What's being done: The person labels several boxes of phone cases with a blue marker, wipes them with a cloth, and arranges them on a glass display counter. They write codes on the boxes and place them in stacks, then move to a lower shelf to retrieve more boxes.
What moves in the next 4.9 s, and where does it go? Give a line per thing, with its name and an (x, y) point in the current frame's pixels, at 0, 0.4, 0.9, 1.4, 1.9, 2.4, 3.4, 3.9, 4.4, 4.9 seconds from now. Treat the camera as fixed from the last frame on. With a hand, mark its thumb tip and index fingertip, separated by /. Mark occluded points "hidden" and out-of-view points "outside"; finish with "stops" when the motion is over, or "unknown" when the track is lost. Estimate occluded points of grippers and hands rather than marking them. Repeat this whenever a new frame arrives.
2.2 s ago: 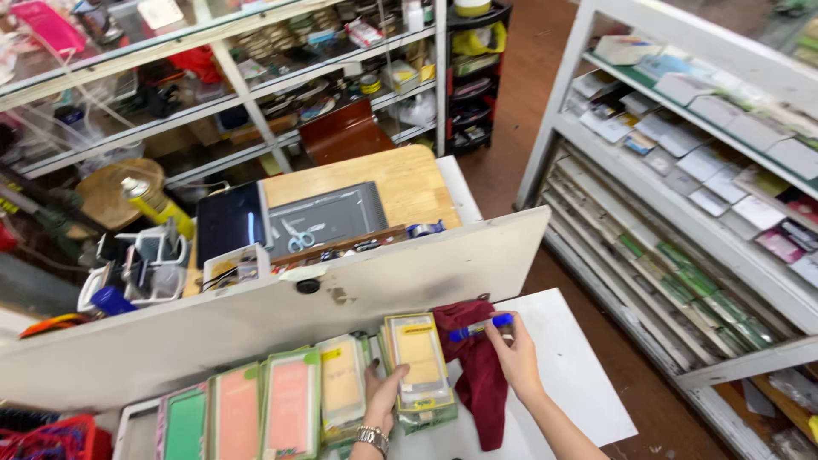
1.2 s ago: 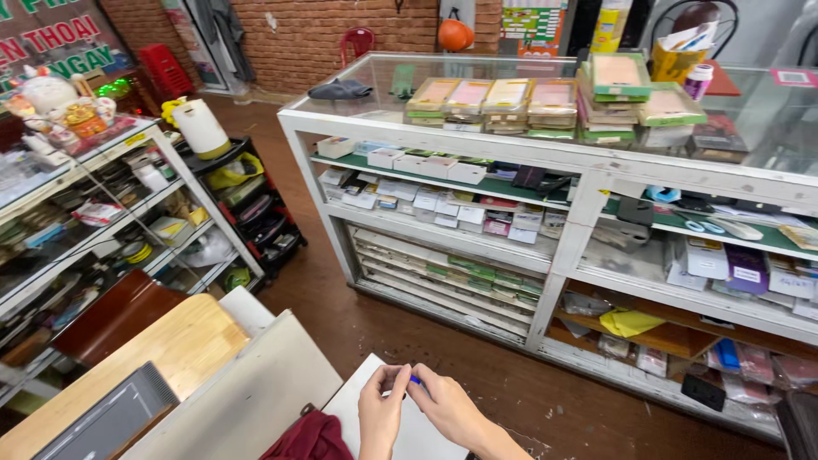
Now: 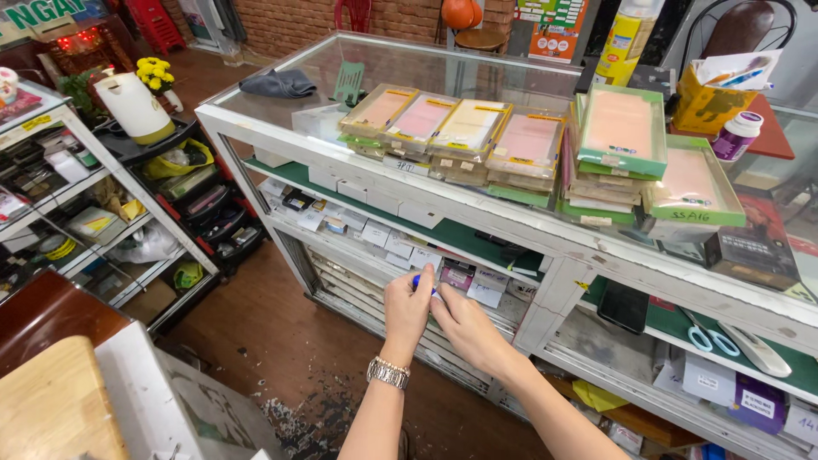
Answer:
blue marker: (432, 290) (466, 253) (568, 227) (524, 219) (523, 215) (525, 212) (536, 218) (545, 217) (548, 218) (555, 219)
blue marker cap: (417, 281) (400, 193) (469, 189) stops
left hand: (429, 269)/(427, 298) (407, 179)/(419, 186) (495, 177)/(495, 191) (499, 181)/(508, 189) stops
right hand: (430, 298)/(439, 303) (464, 232)/(461, 220) (540, 223)/(540, 204) (505, 195)/(515, 188) (507, 189)/(516, 184) (509, 187)/(518, 183) (518, 189)/(528, 187) (529, 189)/(538, 187) (529, 190)/(535, 188) (536, 192)/(545, 189)

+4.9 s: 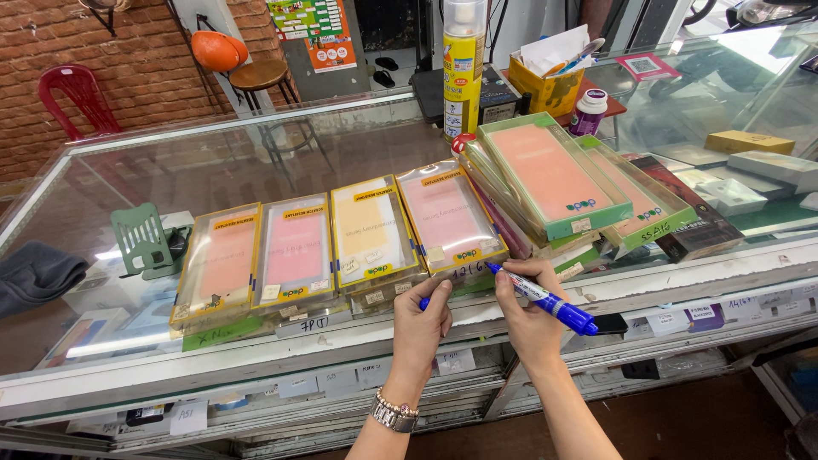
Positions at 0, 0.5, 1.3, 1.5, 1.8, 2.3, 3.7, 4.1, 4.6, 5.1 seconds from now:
blue marker: (543, 299) (547, 297) (569, 315) (561, 295) (552, 288) (555, 328) (512, 306) (519, 309) (529, 305) (527, 307)
left hand: (449, 283)/(459, 277) (448, 283)/(458, 276) (447, 295)/(446, 299) stops
right hand: (500, 275)/(508, 268) (503, 272)/(511, 267) (529, 302)/(527, 300) (524, 283)/(515, 284) (513, 280)/(508, 280) (510, 306)/(520, 294) (469, 288)/(481, 280) (473, 287)/(486, 283) (486, 285)/(497, 279) (483, 286)/(496, 281)

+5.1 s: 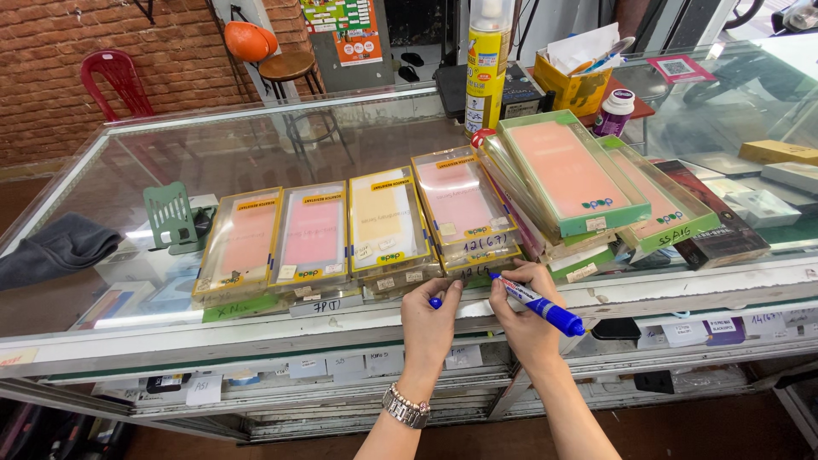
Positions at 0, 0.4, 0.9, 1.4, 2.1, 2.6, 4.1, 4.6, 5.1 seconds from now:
blue marker: (537, 303) (543, 304) (547, 300) (551, 302) (583, 310) (528, 314) (512, 315) (507, 312) (540, 323)
left hand: (460, 284)/(461, 288) (461, 283)/(462, 288) (461, 283)/(460, 289) (462, 283)/(464, 286) (462, 275)/(452, 282) (451, 289)/(443, 293) stops
right hand: (494, 279)/(507, 276) (500, 279)/(513, 275) (505, 277)/(516, 274) (512, 277)/(523, 275) (536, 287)/(545, 285) (490, 300)/(498, 291) (478, 299)/(490, 291) (475, 297)/(489, 288) (505, 303)/(515, 298)

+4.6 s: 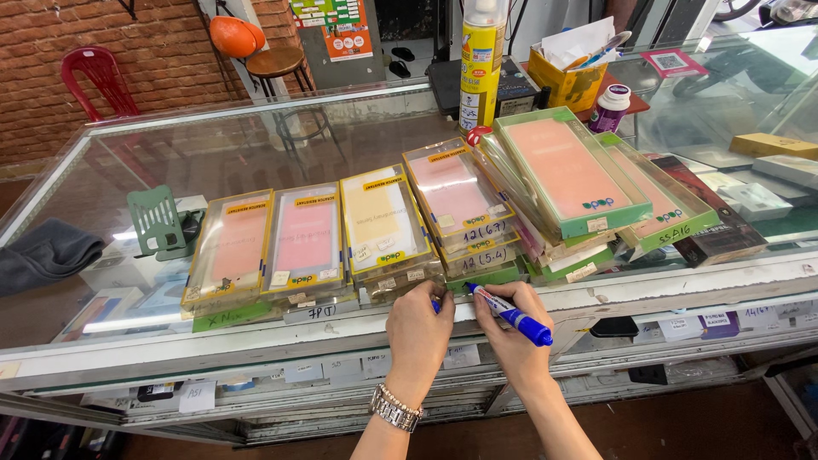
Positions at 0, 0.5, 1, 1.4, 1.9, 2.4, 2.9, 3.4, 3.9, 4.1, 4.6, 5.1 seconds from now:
blue marker: (509, 313) (543, 323) (561, 331) (562, 333) (561, 324) (523, 319) (515, 321) (518, 320) (521, 321) (524, 322) (531, 320) (554, 309)
left hand: (451, 293)/(445, 296) (452, 293)/(445, 295) (451, 299)/(442, 303) (458, 306)/(442, 304) (452, 302)/(434, 295) (451, 295)/(442, 299) (449, 295)/(441, 300) (449, 297)/(441, 303) (449, 298)/(441, 303) (449, 298)/(441, 304) (448, 297)/(441, 303) (454, 284)/(435, 279)
right hand: (476, 298)/(490, 289) (507, 303)/(516, 298) (524, 318)/(530, 318) (523, 323)/(528, 323) (523, 312)/(527, 305) (488, 304)/(501, 294) (482, 305)/(495, 296) (485, 303)/(498, 297) (488, 304)/(498, 299) (490, 304)/(500, 299) (498, 299)/(510, 296) (515, 294)/(521, 295)

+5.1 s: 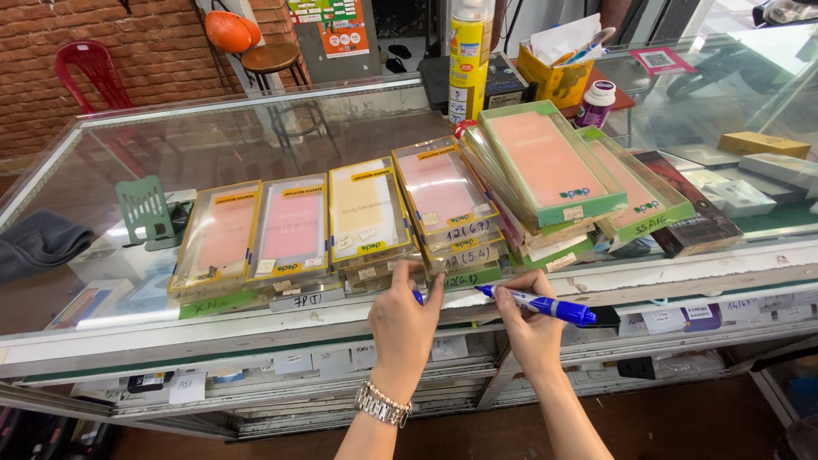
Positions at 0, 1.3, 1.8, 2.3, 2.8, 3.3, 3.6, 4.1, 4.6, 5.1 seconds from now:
blue marker: (537, 304) (431, 332) (411, 322) (405, 323) (405, 323) (410, 322) (412, 322) (435, 321) (430, 317) (451, 322)
blue marker cap: (418, 296) (327, 318) (343, 310) (342, 311) (340, 311) (339, 310) (340, 310) (340, 311) (340, 311) (335, 317)
left hand: (438, 278)/(420, 274) (345, 296)/(342, 297) (358, 295)/(354, 299) (356, 297)/(354, 302) (356, 297)/(353, 302) (355, 296)/(353, 301) (355, 296)/(352, 301) (356, 297)/(354, 302) (356, 297)/(354, 301) (355, 299)/(350, 308)
right hand: (499, 289)/(504, 290) (396, 318)/(407, 313) (380, 306)/(392, 296) (374, 305)/(387, 294) (375, 306)/(385, 297) (380, 304)/(391, 297) (381, 303)/(392, 295) (403, 295)/(415, 293) (400, 295)/(413, 291) (421, 299)/(428, 298)

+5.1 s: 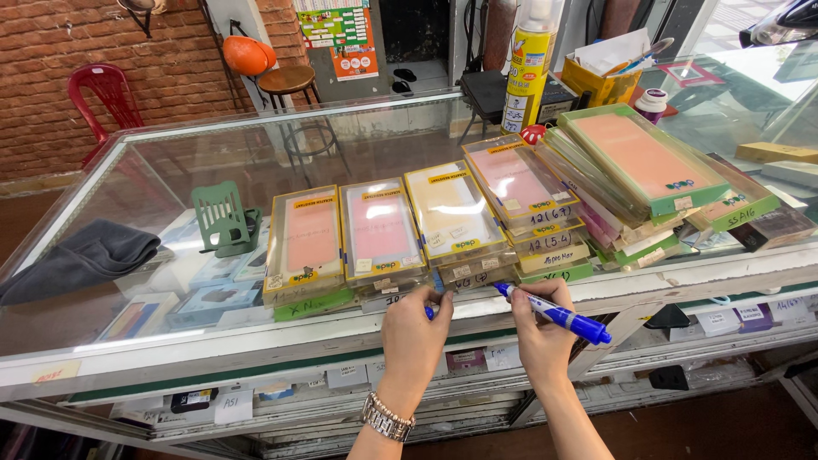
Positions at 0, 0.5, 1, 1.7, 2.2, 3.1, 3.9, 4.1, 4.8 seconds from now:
blue marker: (551, 312) (528, 304) (504, 293) (500, 297) (504, 295) (568, 302) (535, 293) (535, 293) (518, 289)
blue marker cap: (429, 312) (412, 296) (421, 288) stops
left hand: (451, 293)/(442, 302) (432, 275)/(414, 253) (440, 273)/(420, 245) (442, 275)/(424, 247) (440, 275)/(422, 247) (447, 271)/(425, 248) (444, 278)/(422, 248) stops
right hand: (516, 291)/(523, 290) (489, 283)/(500, 276) (469, 275)/(479, 270) (464, 279)/(475, 271) (469, 273)/(482, 270) (533, 278)/(545, 272) (497, 268)/(508, 267) (498, 268)/(511, 265) (480, 268)/(492, 263)

